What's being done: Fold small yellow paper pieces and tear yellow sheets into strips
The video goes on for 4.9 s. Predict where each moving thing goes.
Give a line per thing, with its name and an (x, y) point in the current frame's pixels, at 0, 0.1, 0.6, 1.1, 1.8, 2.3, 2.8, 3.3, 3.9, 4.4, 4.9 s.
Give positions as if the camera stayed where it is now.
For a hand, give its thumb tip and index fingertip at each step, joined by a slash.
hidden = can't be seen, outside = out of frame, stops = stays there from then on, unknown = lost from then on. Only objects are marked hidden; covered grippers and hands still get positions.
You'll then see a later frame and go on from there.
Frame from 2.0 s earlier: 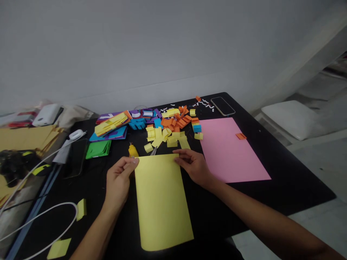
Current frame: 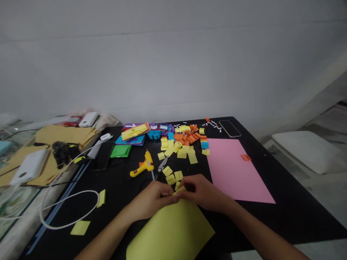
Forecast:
large yellow paper sheet: (172, 231) (174, 229) (176, 217) (177, 196) (160, 195) (159, 194) (159, 194) (159, 195) (160, 197) (160, 198) (163, 204)
left hand: (179, 197)/(164, 204) (178, 197)/(164, 205) (173, 185)/(159, 191) (165, 171)/(162, 173) (155, 170)/(154, 162) (154, 172)/(154, 162) (154, 172)/(155, 162) (155, 173)/(155, 162) (157, 173)/(158, 163) (157, 174)/(158, 164) (159, 170)/(159, 176)
right hand: (177, 191)/(182, 192) (179, 189)/(184, 194) (180, 205)/(182, 198) (182, 172)/(184, 162) (163, 162)/(156, 160) (163, 162)/(155, 159) (165, 162)/(156, 160) (165, 162)/(158, 159) (163, 163)/(157, 160) (164, 163)/(158, 160) (164, 167)/(158, 164)

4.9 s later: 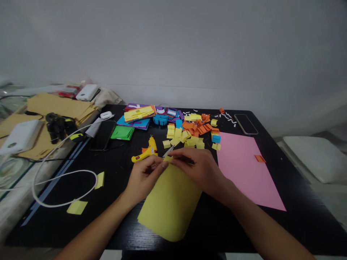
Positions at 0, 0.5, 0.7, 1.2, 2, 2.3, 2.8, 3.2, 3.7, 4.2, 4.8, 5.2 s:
large yellow paper sheet: (170, 201) (177, 180) (178, 185) (179, 194) (184, 213) (186, 231) (178, 220) (185, 216) (191, 213) (202, 255) (194, 221) (194, 218)
left hand: (167, 162)/(165, 168) (158, 155)/(158, 161) (159, 157)/(159, 162) (153, 172)/(154, 177) (150, 182)/(154, 180) (174, 186)/(169, 190) (153, 190)/(150, 196) (160, 196)/(160, 191) (176, 255)/(183, 245) (172, 215)/(175, 206) (174, 190)/(174, 190) (174, 188)/(174, 189)
right hand: (173, 160)/(167, 155) (197, 155)/(197, 150) (204, 153)/(200, 150) (198, 164)/(196, 167) (187, 175)/(191, 181) (171, 196)/(181, 197) (205, 189)/(205, 193) (189, 252)/(182, 232) (199, 247)/(189, 243) (221, 213)/(213, 202) (207, 192)/(203, 187) (206, 189)/(206, 189)

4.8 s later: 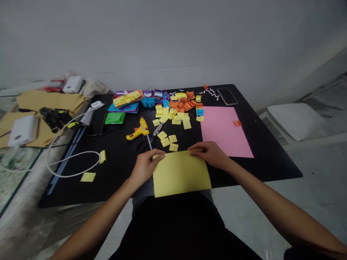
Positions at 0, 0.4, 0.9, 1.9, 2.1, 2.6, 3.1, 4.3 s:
large yellow paper sheet: (181, 173) (182, 172) (181, 170) (179, 171) (179, 167) (182, 166) (180, 167) (176, 167)
left hand: (164, 155)/(165, 155) (164, 154)/(165, 155) (164, 153)/(166, 153) (170, 162)/(177, 155) (169, 161)/(176, 153) (169, 162)/(176, 153) (170, 163)/(176, 153) (163, 200)/(169, 190)
right hand: (190, 152)/(188, 150) (190, 151)/(191, 152) (190, 148)/(190, 149) (181, 153)/(176, 145) (179, 173)/(173, 164) (202, 193)/(199, 177) (195, 172)/(188, 159) (182, 160)/(179, 148)

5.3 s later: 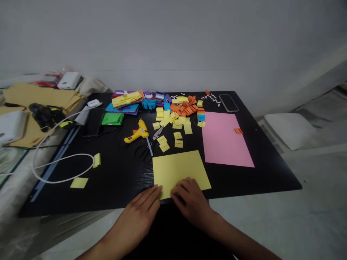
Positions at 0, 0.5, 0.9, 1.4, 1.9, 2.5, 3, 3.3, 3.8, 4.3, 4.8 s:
left hand: (152, 206)/(163, 201) (157, 205)/(165, 194) (181, 191)/(182, 194) (175, 190)/(174, 195) (182, 190)/(182, 196) (160, 196)/(157, 204) (151, 197)/(150, 202) (152, 189)/(153, 196) (162, 193)/(161, 196) (163, 193)/(160, 197) (168, 180)/(172, 180)
right hand: (174, 193)/(174, 196) (213, 187)/(211, 189) (193, 184)/(191, 187) (190, 184)/(190, 188) (191, 184)/(190, 188) (191, 183)/(190, 189) (189, 186)/(186, 190) (172, 196)/(169, 199) (172, 196)/(170, 199) (205, 188)/(203, 193) (212, 175)/(209, 177)

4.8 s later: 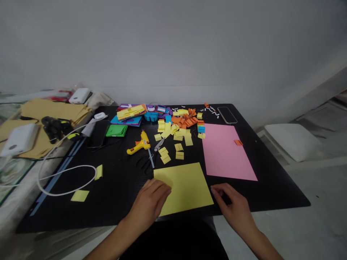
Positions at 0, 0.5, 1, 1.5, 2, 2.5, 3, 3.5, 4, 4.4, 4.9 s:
large yellow paper sheet: (182, 188) (181, 187) (181, 187) (180, 188) (180, 190) (180, 189) (181, 190) (186, 190) (185, 116) (186, 92) (187, 94)
left hand: (169, 194)/(173, 193) (181, 193)/(183, 195) (179, 194)/(181, 196) (175, 195)/(180, 196) (175, 197)/(181, 198) (173, 196)/(175, 196) (172, 196)/(179, 196) (165, 192)/(171, 192) (137, 127)/(131, 116) (123, 106)/(113, 96) (133, 117)/(125, 111)
right hand: (214, 189)/(211, 191) (193, 189)/(191, 191) (197, 184)/(195, 185) (191, 180)/(190, 165) (190, 182)/(190, 168) (190, 182)/(189, 168) (192, 181)/(190, 170) (197, 186)/(196, 175) (207, 112)/(214, 94) (211, 96)/(222, 77) (209, 97)/(219, 80)

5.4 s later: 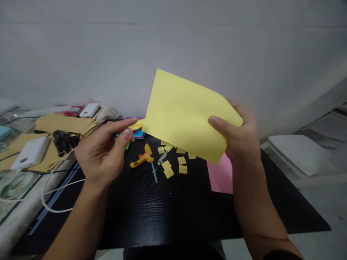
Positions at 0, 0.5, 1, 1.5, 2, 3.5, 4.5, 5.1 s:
large yellow paper sheet: (187, 117) (175, 111) (173, 120) (167, 166) (170, 161) (169, 157) (176, 162) (185, 136)
left hand: (131, 128)/(130, 117) (146, 132)/(147, 130) (147, 132)/(144, 126) (147, 137)/(153, 146) (149, 142)/(158, 133) (161, 143)/(161, 148) (168, 150)/(170, 152) (135, 133)/(134, 136)
right hand: (209, 117)/(216, 101) (222, 106)/(205, 104) (194, 128)/(197, 119) (188, 137)/(183, 130) (171, 146)/(170, 147) (182, 137)/(183, 139) (179, 142)/(181, 146) (211, 113)/(209, 116)

